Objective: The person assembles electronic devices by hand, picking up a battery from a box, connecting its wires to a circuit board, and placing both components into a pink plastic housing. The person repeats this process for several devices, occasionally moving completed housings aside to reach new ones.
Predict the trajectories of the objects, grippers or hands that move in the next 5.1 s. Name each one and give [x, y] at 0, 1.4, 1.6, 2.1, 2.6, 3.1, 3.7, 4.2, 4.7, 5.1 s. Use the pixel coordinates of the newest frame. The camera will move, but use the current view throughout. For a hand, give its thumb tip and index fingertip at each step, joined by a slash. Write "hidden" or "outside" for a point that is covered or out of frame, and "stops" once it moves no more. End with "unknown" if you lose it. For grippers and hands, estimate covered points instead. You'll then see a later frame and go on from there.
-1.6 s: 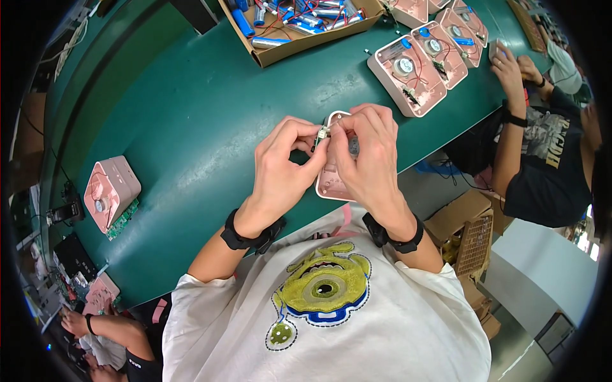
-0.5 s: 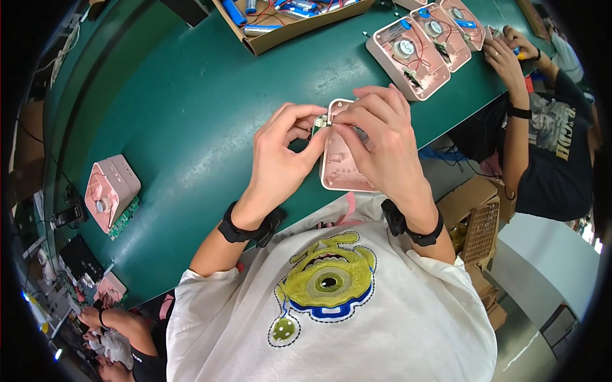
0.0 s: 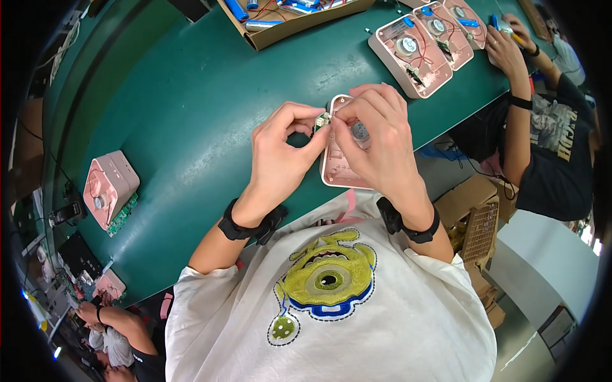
green circuit board: [320, 123] [307, 127] [312, 127] [314, 127] [310, 123] [313, 122] [315, 116] [315, 119] [321, 120] [320, 123]
blue battery with wires: hidden hidden hidden outside [320, 69] [346, 107] hidden hidden hidden hidden
left hand: [326, 128]/[318, 112] [318, 122]/[311, 108] [321, 122]/[315, 108] [324, 124]/[317, 110] [322, 122]/[316, 108] [324, 130]/[317, 114] [323, 123]/[312, 114] [319, 122]/[310, 116] stops
right hand: [340, 122]/[345, 118] [366, 51]/[354, 31] outside outside [374, 59]/[354, 31] [374, 102]/[370, 78] [336, 119]/[340, 115] [332, 122]/[337, 118] [335, 125]/[340, 122] [331, 124]/[334, 124]

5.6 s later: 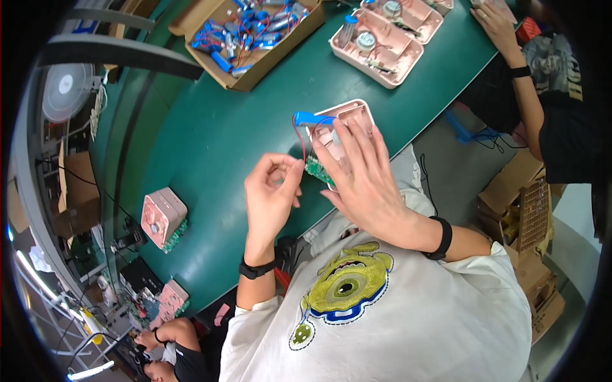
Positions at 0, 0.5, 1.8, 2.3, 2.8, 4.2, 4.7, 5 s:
pink plastic housing with speaker: [341, 138] [349, 103] [386, 46] stops
pink plastic housing with speaker: [158, 220] [158, 220] [206, 184] [252, 170] [257, 164] [355, 145] stops
pink plastic housing with speaker: [175, 207] [175, 207] [223, 175] hidden hidden [256, 166] stops
green circuit board: [318, 171] [344, 139] [391, 66] stops
green circuit board: hidden hidden hidden [233, 191] [224, 188] [328, 139] [328, 146] [333, 147]
blue battery with wires: [314, 119] [315, 109] [348, 35] stops
left hand: [302, 167]/[299, 164] [262, 193]/[263, 194] [188, 196]/[189, 182] [221, 161]/[225, 151] [232, 187]/[225, 183] [329, 145]/[323, 142] [332, 146]/[327, 136] [335, 149]/[332, 137]
right hand: [335, 190]/[318, 142] [351, 144]/[333, 106] [321, 149]/[297, 129] [298, 184]/[283, 181] [317, 186]/[313, 182] [387, 107]/[376, 105] [354, 135]/[357, 134] [356, 140]/[360, 140]

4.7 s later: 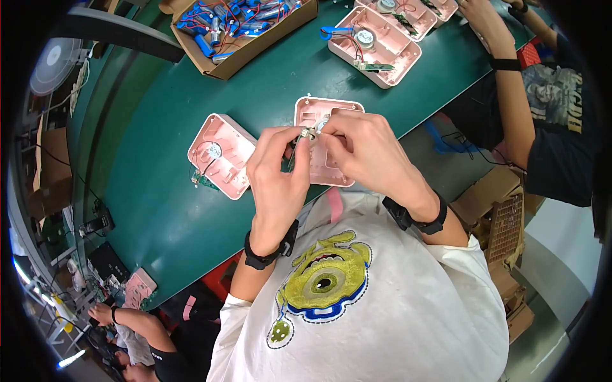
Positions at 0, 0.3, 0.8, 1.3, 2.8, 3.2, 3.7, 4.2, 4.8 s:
green circuit board: [299, 141] [305, 143] [311, 145] [306, 143] [303, 146] [301, 141] [302, 139] stops
blue battery with wires: hidden hidden hidden hidden [313, 84] [325, 95] [335, 80] [339, 84] [341, 84]
right hand: [328, 133]/[331, 132] [329, 138]/[333, 138] [331, 139]/[333, 138] [333, 50]/[322, 41] [294, 65]/[291, 67] [310, 86]/[305, 85] [319, 130]/[318, 124] [321, 132]/[321, 128] [319, 135]/[325, 132]

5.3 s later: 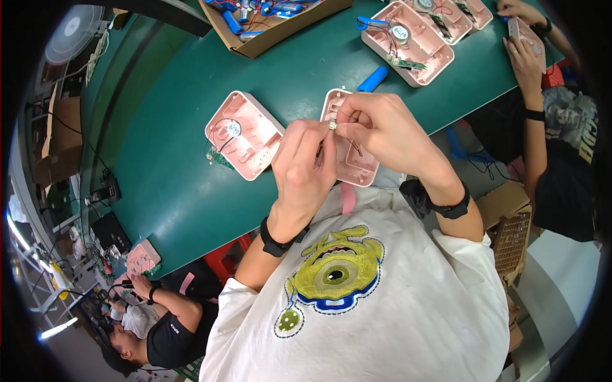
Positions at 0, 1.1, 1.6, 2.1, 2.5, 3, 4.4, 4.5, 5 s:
pink plastic housing with speaker: [351, 138] [351, 138] [359, 148] [349, 151] [349, 151] [360, 133] [396, 63] stops
pink plastic housing with speaker: [244, 135] [244, 135] [244, 135] [244, 135] [244, 135] [244, 135] [321, 166] [321, 167] [328, 157]
green circuit board: [330, 127] [316, 133] [321, 151] [321, 136] [327, 154] [349, 154] [404, 78] stops
green circuit board: [219, 159] [219, 159] [219, 159] [219, 159] [219, 159] [219, 159] [293, 135] [293, 136] [289, 140]
blue battery with wires: [373, 80] [377, 71] [346, 96] [346, 90] [335, 110] [335, 106] [361, 49] stops
left hand: [327, 134]/[326, 129] [319, 132]/[315, 127] [322, 140]/[316, 127] [327, 123]/[322, 113] [328, 155]/[318, 137] [343, 203]/[327, 130] [301, 145]/[294, 126] [301, 145]/[294, 127] [298, 145]/[293, 135]
right hand: [344, 128]/[348, 126] [363, 108]/[355, 94] [372, 90]/[346, 77] [381, 102]/[356, 81] [354, 129]/[325, 100] [354, 179]/[362, 127] [315, 132]/[310, 121] [314, 131]/[309, 121] [310, 130]/[309, 128]

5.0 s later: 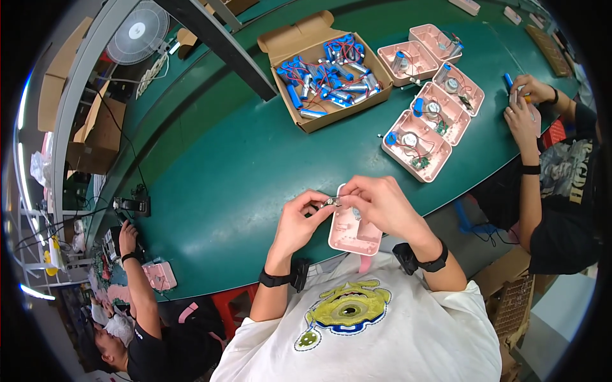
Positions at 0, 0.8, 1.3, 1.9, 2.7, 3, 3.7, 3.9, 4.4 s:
green circuit board: [325, 204] [328, 202] [330, 203] [335, 208] [337, 197] [335, 197] [339, 195] [338, 194] [333, 204]
blue battery with wires: hidden hidden hidden hidden hidden hidden [339, 114] [355, 153] [358, 197]
left hand: [331, 209]/[329, 200] [330, 207]/[327, 201] [334, 209]/[331, 198] [340, 213]/[336, 201] [346, 194]/[343, 185] [346, 194]/[344, 189] [346, 199]/[343, 192] [344, 203]/[338, 198] [340, 208]/[338, 197]
right hand: [346, 198]/[345, 196] [353, 199]/[350, 198] [350, 199]/[353, 196] [347, 203]/[348, 200] [356, 89]/[352, 84] [337, 86]/[333, 81] [336, 64]/[331, 58] [353, 115]/[348, 108] [364, 187]/[363, 180]

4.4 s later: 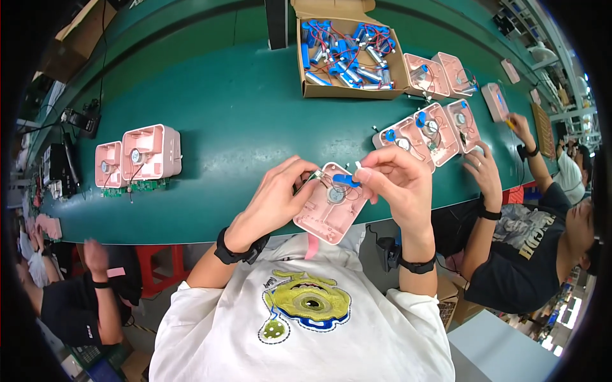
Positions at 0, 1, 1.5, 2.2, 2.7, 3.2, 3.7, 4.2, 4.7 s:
pink plastic housing with speaker: [332, 202] [329, 204] [338, 198] [338, 198] [338, 198] [368, 171] [416, 147] [428, 138] [428, 138]
green circuit board: [311, 179] [314, 183] [315, 183] [319, 183] [315, 192] [347, 194] hidden hidden hidden
blue battery with wires: [345, 180] [341, 170] [340, 166] [336, 165] [344, 171] [349, 162] [409, 134] [424, 120] [424, 120]
pink plastic housing with speaker: [148, 153] [148, 153] [148, 153] [148, 153] [148, 153] [148, 153] [148, 153] [148, 153] [173, 151]
pink plastic housing with speaker: [173, 152] [173, 152] [173, 152] [173, 152] [173, 152] [173, 152] [173, 152] [173, 152] [202, 148]
stack of pink plastic housings: [109, 164] [109, 164] [109, 164] [109, 164] [109, 164] [109, 164] [109, 164] [109, 164] [129, 160]
left hand: [312, 185]/[313, 173] [314, 185]/[316, 178] [313, 186]/[316, 180] [316, 188]/[321, 179] [320, 196]/[321, 183] [288, 197]/[289, 190] [128, 151]/[120, 145] [130, 155]/[108, 148] [136, 148]/[130, 155]
right hand: [360, 172]/[360, 164] [331, 186]/[333, 183] [333, 187]/[335, 183] [335, 187]/[332, 186] [319, 240]/[347, 192] [345, 205]/[356, 167] [403, 165]/[417, 137] [416, 154]/[435, 129] [359, 189]/[365, 163]

